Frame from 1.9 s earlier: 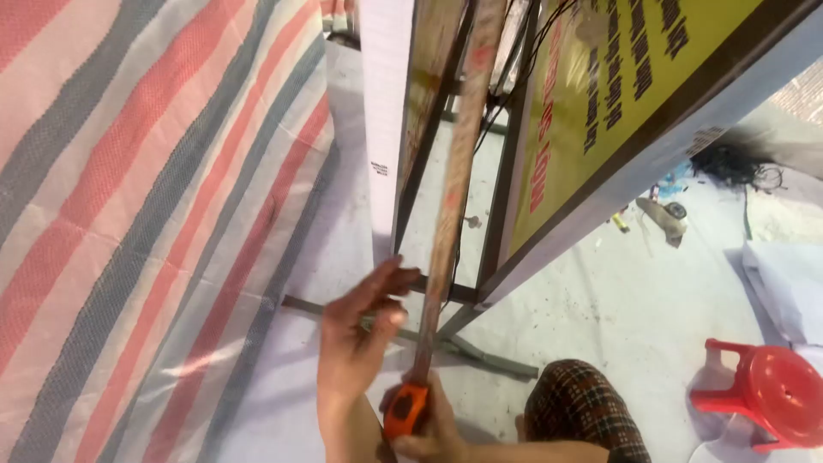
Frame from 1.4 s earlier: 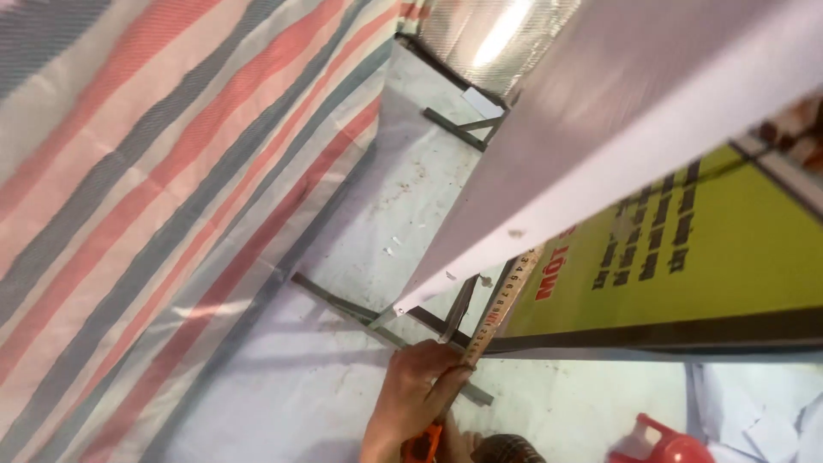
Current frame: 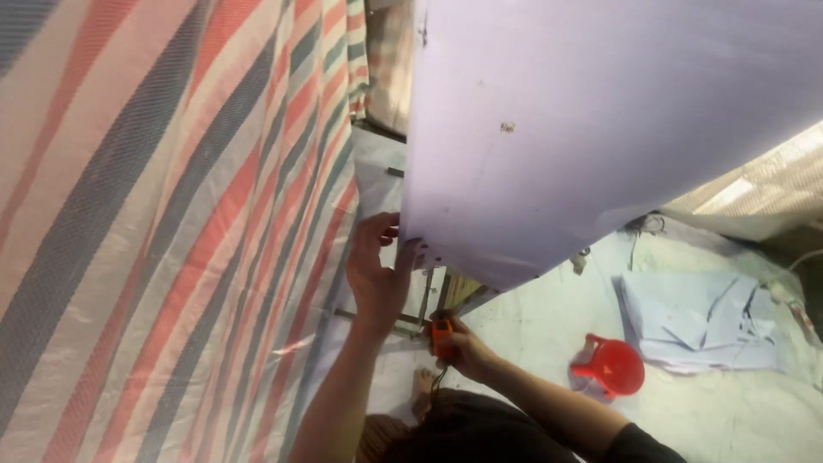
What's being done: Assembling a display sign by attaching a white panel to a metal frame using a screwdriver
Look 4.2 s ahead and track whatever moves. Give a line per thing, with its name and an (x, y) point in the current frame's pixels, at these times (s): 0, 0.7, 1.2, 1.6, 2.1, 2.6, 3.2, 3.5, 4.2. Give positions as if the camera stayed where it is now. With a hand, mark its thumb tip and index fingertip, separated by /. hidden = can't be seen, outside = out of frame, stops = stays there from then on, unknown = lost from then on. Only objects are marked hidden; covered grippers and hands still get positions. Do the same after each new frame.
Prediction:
orange tape measure: (442, 340) (424, 352) (409, 332) (394, 347) (437, 341) (446, 356) (430, 319) (412, 303) hidden
white banner sheet flap: (566, 141) (566, 141) (566, 141) (566, 141) (566, 141) (566, 141) (481, 230) (487, 226) (512, 238)
left hand: (415, 244)/(395, 220) (426, 302)/(429, 282) (432, 305)/(442, 259) (399, 328)/(410, 315) (409, 314)/(419, 276) (400, 282)/(397, 262) (400, 273)/(401, 265) (401, 272)/(400, 272) (406, 269)/(396, 269)
right hand: (440, 353)/(431, 322) (412, 350)/(428, 325) (380, 340)/(412, 300) (372, 351)/(405, 306) (443, 311)/(448, 283) (442, 324)/(444, 311) (412, 302)/(420, 294) (393, 276)/(412, 278) (443, 298)/(454, 324)

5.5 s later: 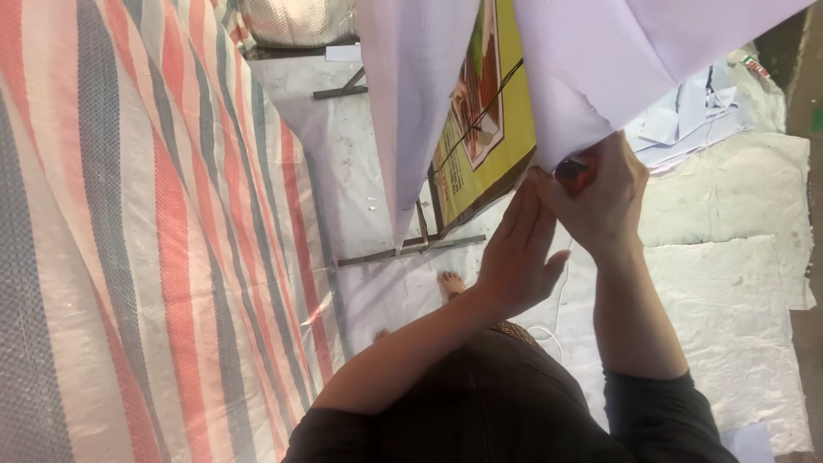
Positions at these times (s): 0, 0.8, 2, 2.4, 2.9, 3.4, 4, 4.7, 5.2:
white banner sheet flap: (611, 71) (567, 76) (602, 72) (602, 63) (594, 67) (588, 65) (593, 52) (591, 41) (548, 51)
black wire string lights: (482, 116) (458, 138) (492, 226) (452, 181) (445, 197) (456, 214) (456, 230) (450, 223) (424, 221)
left hand: (563, 246)/(553, 192) (492, 161)/(482, 124) (465, 280)/(471, 271) (405, 275)/(411, 269) (400, 283)/(407, 279) (434, 301)/(433, 293) (407, 341)/(412, 333) (394, 368)/(400, 346) (408, 345)/(386, 331)
right hand: (536, 170)/(586, 157) (535, 172)/(568, 163) (544, 171)/(577, 170) (544, 173)/(575, 171) (542, 176)/(572, 171) (538, 179)/(570, 171) (538, 172)/(572, 176) (541, 167)/(580, 180) (531, 169)/(568, 179)

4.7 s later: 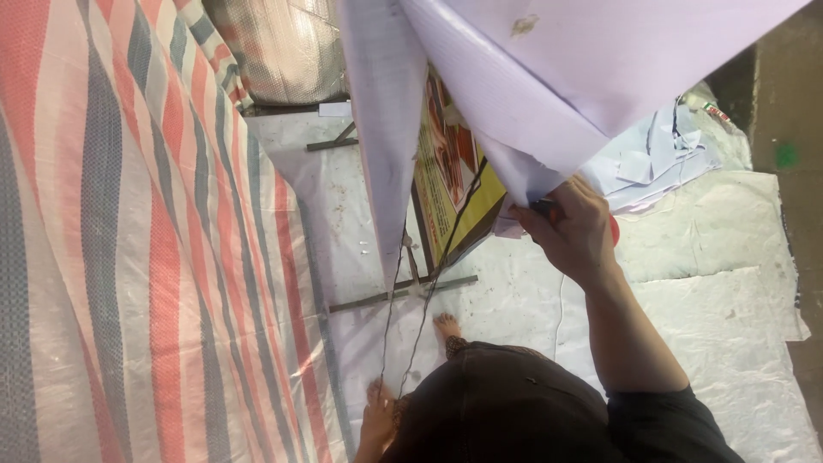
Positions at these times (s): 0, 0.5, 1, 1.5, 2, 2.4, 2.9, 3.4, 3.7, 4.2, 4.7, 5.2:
orange tape measure: (548, 210) (541, 212) (537, 208) (533, 233) (495, 242) (452, 295) (446, 304) (441, 312) stops
white banner sheet flap: (547, 96) (508, 105) (494, 81) (480, 111) (465, 232) (450, 266) stops
black wire string lights: (440, 264) (414, 262) (436, 287) (386, 240) (419, 229) (396, 256) (405, 263) (406, 262) (402, 260) (402, 257) (394, 251) (393, 253)
left hand: (388, 417)/(393, 392) (401, 391)/(379, 377) (386, 396)/(386, 386) (404, 357)/(406, 356) (411, 318)/(411, 307) (404, 304)/(407, 299) (411, 309)/(410, 299) (411, 310)/(411, 301) (404, 310)/(406, 307) (404, 304)/(406, 301) (408, 292)/(406, 286) (406, 287)/(404, 288)
right hand: (515, 206)/(552, 217) (506, 208)/(540, 216) (504, 202)/(538, 210) (498, 227)/(527, 174) (475, 238)/(491, 230) (441, 290)/(439, 288) (430, 313)/(430, 312) (411, 300)/(403, 299) (405, 296)/(401, 298) (401, 291)/(402, 295) (397, 284)/(401, 270) (396, 274)/(392, 271)

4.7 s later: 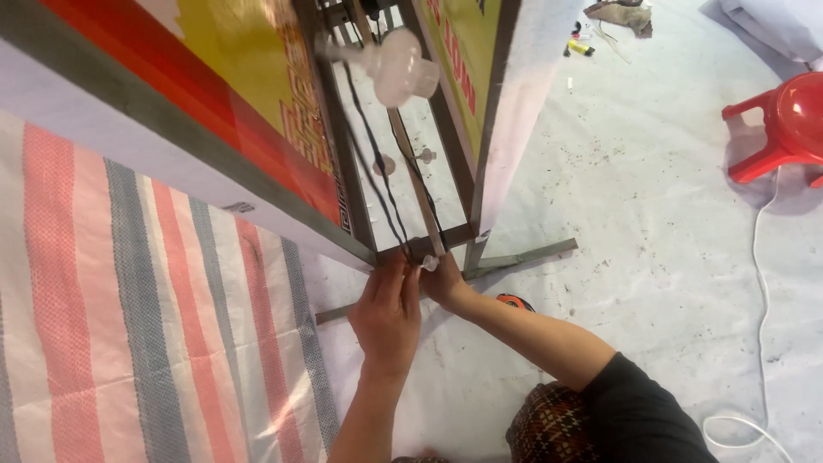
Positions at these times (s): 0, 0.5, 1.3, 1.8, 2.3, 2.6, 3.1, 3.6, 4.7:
black wire string lights: (386, 186) (378, 185) (375, 183) (365, 187) (366, 199) (375, 198) (390, 198) (397, 180) (414, 181)
left hand: (413, 269)/(406, 255) (407, 255)/(404, 259) (406, 255)/(405, 260) (395, 269)/(390, 269) (396, 283)/(400, 276) (397, 273)/(403, 270) (403, 273)/(402, 265) (407, 271)/(410, 274) (412, 259)/(413, 263)
right hand: (413, 262)/(418, 234) (401, 239)/(392, 232) (393, 230)/(388, 233) (394, 230)/(388, 224) (397, 239)/(396, 233) (405, 237)/(394, 224) (450, 318)/(443, 305) (419, 275)/(413, 269) (420, 239)/(434, 247)

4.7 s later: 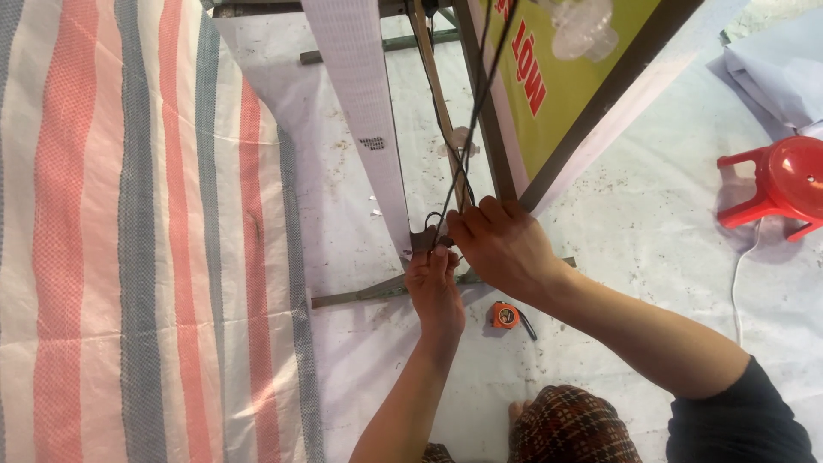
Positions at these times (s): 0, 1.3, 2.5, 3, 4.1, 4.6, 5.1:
black wire string lights: (459, 167) (458, 159) (448, 153) (457, 146) (454, 158) (442, 162) (444, 161)
left hand: (441, 242)/(443, 247) (441, 257)/(435, 246) (433, 245)/(425, 230) (437, 236)/(427, 225) (439, 245)/(434, 232) (429, 248)/(430, 251) (450, 245)/(445, 229)
right hand: (459, 222)/(471, 231) (448, 176)/(445, 184) (433, 213)/(443, 215) (443, 190)/(429, 187) (432, 202)/(432, 204) (431, 206)/(437, 213) (426, 210)/(436, 213)

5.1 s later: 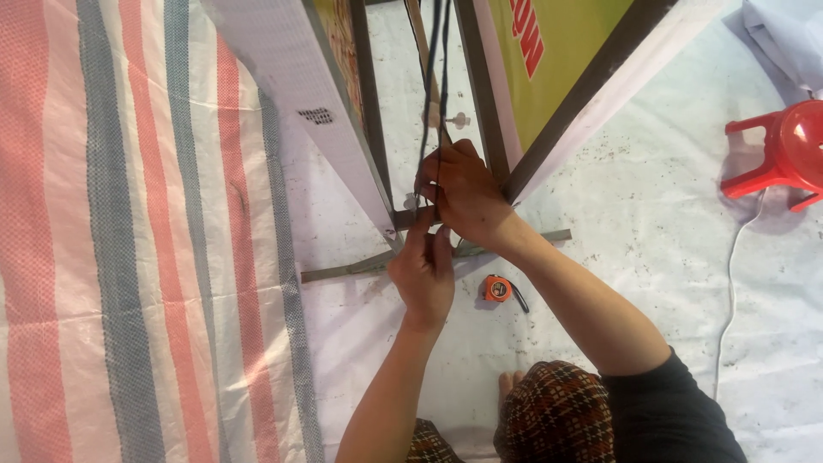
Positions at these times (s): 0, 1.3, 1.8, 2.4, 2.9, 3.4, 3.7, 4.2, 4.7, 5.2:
left hand: (439, 228)/(433, 211) (429, 230)/(412, 201) (426, 215)/(418, 201) (424, 205)/(422, 196) (424, 208)/(399, 178) (422, 206)/(414, 192) (424, 206)/(417, 193) (422, 206)/(419, 193) (422, 205)/(418, 190) (422, 205)/(414, 187)
right hand: (414, 188)/(424, 192) (421, 182)/(424, 189) (420, 182)/(423, 190) (425, 186)/(424, 190) (420, 188)/(423, 190) (423, 186)/(424, 195) (429, 190)/(426, 201) stops

